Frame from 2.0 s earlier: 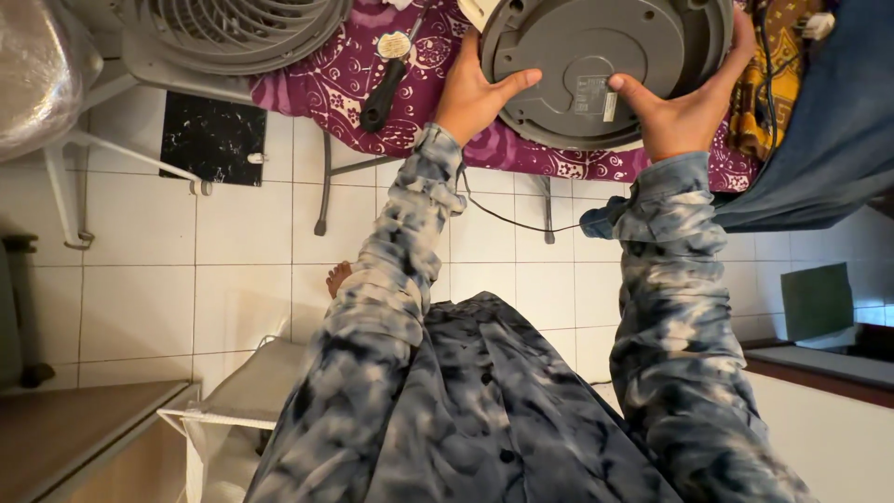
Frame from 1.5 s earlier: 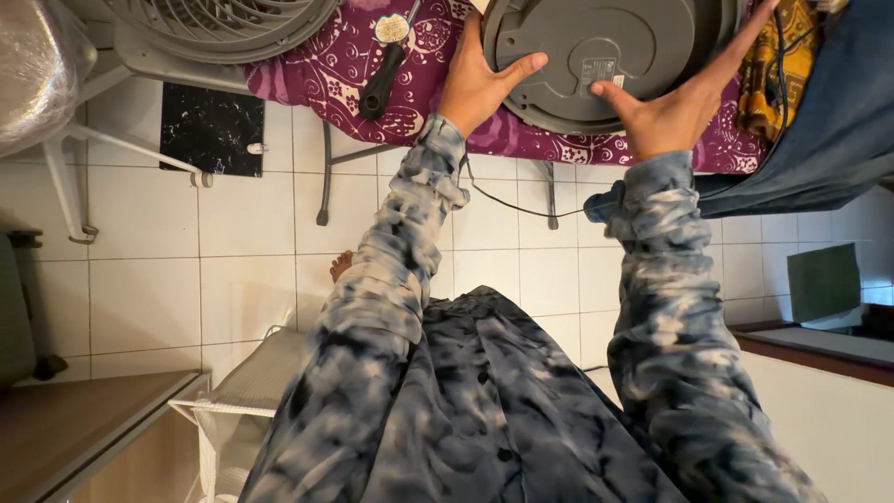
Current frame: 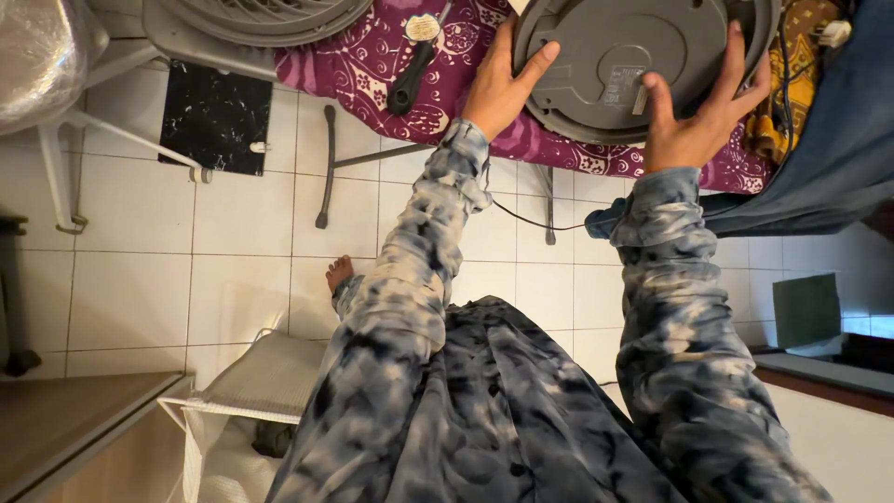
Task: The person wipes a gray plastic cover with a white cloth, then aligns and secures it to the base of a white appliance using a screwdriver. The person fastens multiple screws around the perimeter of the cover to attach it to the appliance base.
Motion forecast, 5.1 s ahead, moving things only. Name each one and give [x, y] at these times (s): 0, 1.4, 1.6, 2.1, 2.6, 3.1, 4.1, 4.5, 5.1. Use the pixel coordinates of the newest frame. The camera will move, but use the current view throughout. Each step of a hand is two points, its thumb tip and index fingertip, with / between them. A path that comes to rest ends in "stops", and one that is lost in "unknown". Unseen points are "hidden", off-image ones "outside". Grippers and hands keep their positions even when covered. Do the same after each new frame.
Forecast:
round gray plastic cover: [640, 50] [655, 41] [654, 44] [665, 56] [669, 28] [705, 36] stops
black-handled screwdriver: [418, 61] [418, 61] [418, 61] [418, 61] [440, 44] [437, 69] [467, 160] [645, 101] [719, 82]
small silver screw: hidden hidden hidden hidden hidden hidden [527, 82] [625, 148] [693, 119]
left hand: [550, 51]/[519, 9] [530, 95]/[536, 19] [534, 92]/[537, 22] [526, 105]/[513, 48] [442, 86]/[429, 50] [433, 110]/[414, 94] [450, 201]/[444, 184] [642, 162]/[626, 136] [700, 137]/[688, 111]
right hand: [638, 98]/[734, 39] [675, 91]/[746, 43] [685, 90]/[756, 41] [675, 101]/[749, 51] [661, 75]/[768, 31] [532, 120]/[540, 103] [544, 82]/[529, 84] [645, 142]/[630, 138] [705, 122]/[683, 118]

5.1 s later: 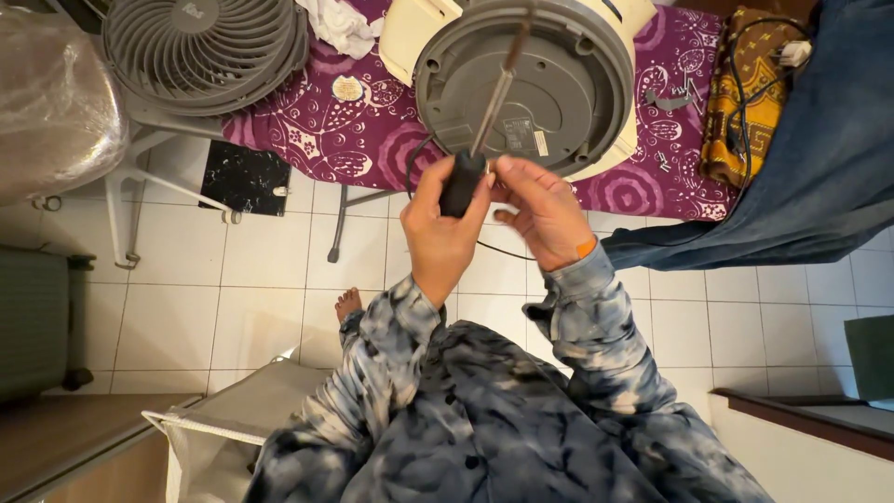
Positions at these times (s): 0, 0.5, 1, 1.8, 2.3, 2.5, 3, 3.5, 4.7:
black-handled screwdriver: [481, 137] [515, 55] [517, 60] [517, 55] [537, 54] [549, 51] [532, 40] [516, 31] [498, 32]
small silver screw: [489, 166] [527, 82] [525, 71] [526, 62] [528, 59] [529, 57] stops
left hand: [485, 182]/[464, 162] [520, 89]/[503, 64] [524, 78]/[506, 56] [522, 70]/[502, 52] [525, 87]/[510, 62] [524, 88]/[512, 56] [528, 56]/[502, 25] [526, 54]/[498, 13] [528, 56]/[481, 6]
right hand: [510, 167]/[499, 163] [552, 92]/[601, 2] [554, 93]/[594, 10] [551, 93]/[595, 13] [554, 95]/[597, 12] [554, 94]/[597, 14] [548, 92]/[597, 12] [548, 93]/[598, 10] [541, 86]/[596, 9]

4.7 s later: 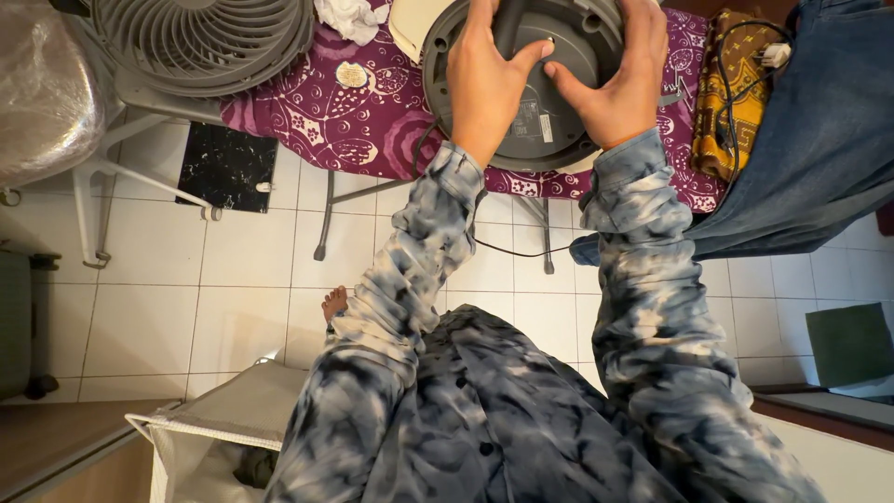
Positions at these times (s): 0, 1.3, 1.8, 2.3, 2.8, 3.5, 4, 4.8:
black-handled screwdriver: [511, 20] [504, 138] [506, 137] [505, 138] [499, 138] [521, 112] [549, 113] [553, 118]
small silver screw: [552, 39] [556, 37] [556, 37] [558, 38] [557, 41] [564, 31] [572, 33] [575, 36]
left hand: [547, 43]/outside [484, 181]/[496, 171] [487, 178]/[499, 166] [476, 172]/[497, 164] [457, 168]/[505, 166] [507, 162]/[498, 116] [556, 156]/[546, 115] [564, 158]/[538, 139]

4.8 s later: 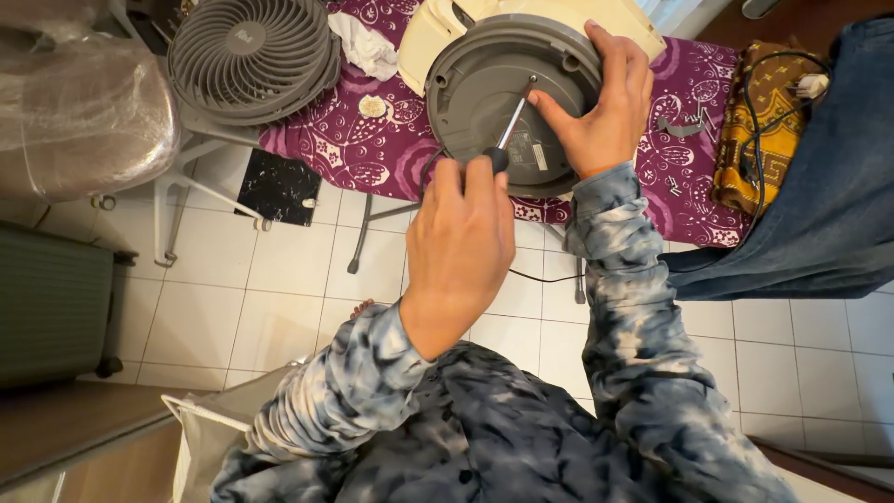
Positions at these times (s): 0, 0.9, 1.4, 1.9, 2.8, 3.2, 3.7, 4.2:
black-handled screwdriver: [500, 149] [489, 149] [473, 137] [484, 131] [470, 139] [479, 131] [479, 143] [481, 123]
small silver screw: [534, 78] [535, 76] [526, 72] [522, 74] [522, 75] [521, 70] [522, 76] [519, 66]
left hand: [511, 186]/[487, 168] [499, 202]/[499, 159] [443, 154]/[467, 164] [456, 195]/[461, 131] [458, 166]/[456, 143] [467, 185]/[480, 128] [453, 158]/[473, 170] [463, 180]/[464, 137]
right hand: [537, 102]/[592, 30] [496, 149]/[489, 110] [538, 104]/outside [530, 109]/[561, 8] stops

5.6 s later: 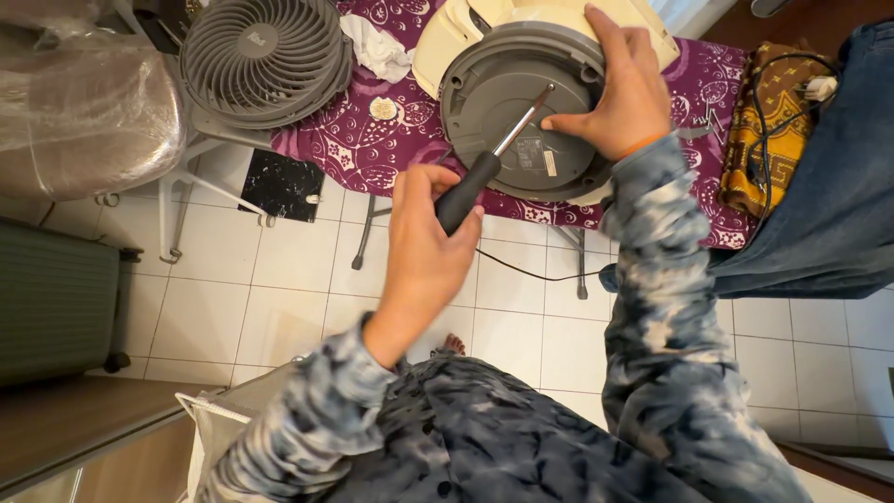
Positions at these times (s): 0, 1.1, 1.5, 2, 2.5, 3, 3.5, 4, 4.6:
black-handled screwdriver: [493, 156] [494, 159] [495, 154] [496, 152] [497, 156] [505, 162] [515, 152] [500, 160] [524, 140]
left hand: [484, 198]/[454, 177] [473, 183]/[474, 190] [479, 213]/[479, 166] [491, 206]/[463, 153] [466, 203]/[468, 168] [504, 187]/[505, 157] [522, 192]/[499, 141] [478, 170]/[500, 167] [517, 189]/[510, 137]

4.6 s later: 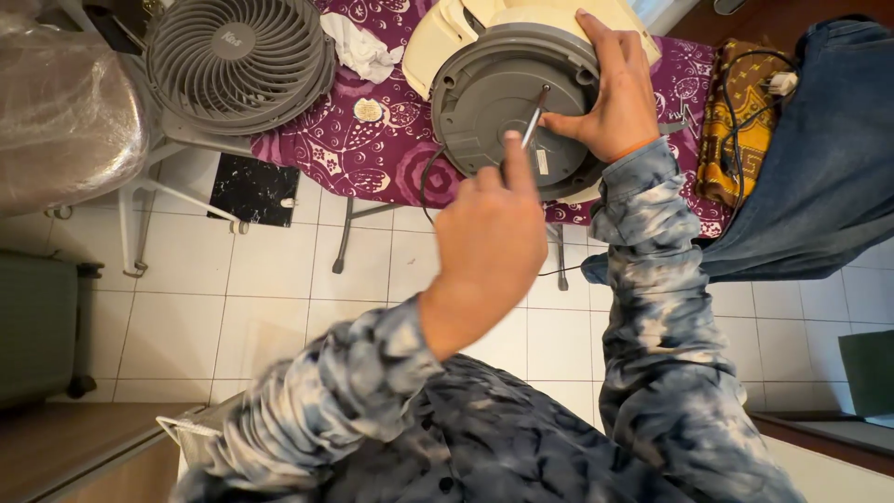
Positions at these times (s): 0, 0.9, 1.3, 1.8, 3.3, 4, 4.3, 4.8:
round gray plastic cover: [521, 112] [521, 111] [554, 141] stops
black-handled screwdriver: [527, 140] [522, 145] [345, 243] [272, 253] [430, 255] stops
small silver screw: [546, 87] [545, 86] [557, 93] [573, 100] [573, 100] hidden hidden hidden
small silver screw: hidden hidden hidden [370, 124] [481, 198] [496, 178] stops
left hand: [520, 190]/[512, 136] [512, 201]/[502, 181] [351, 265]/[341, 226] [276, 276]/[263, 248] [433, 275]/[425, 249] stops
right hand: [549, 124]/[586, 15] [551, 122]/[578, 18] [531, 89]/[548, 58] [372, 133]/[374, 119] [485, 206]/[495, 204] [498, 183]/[514, 187] [496, 181]/[509, 183] [492, 186]/[496, 175]

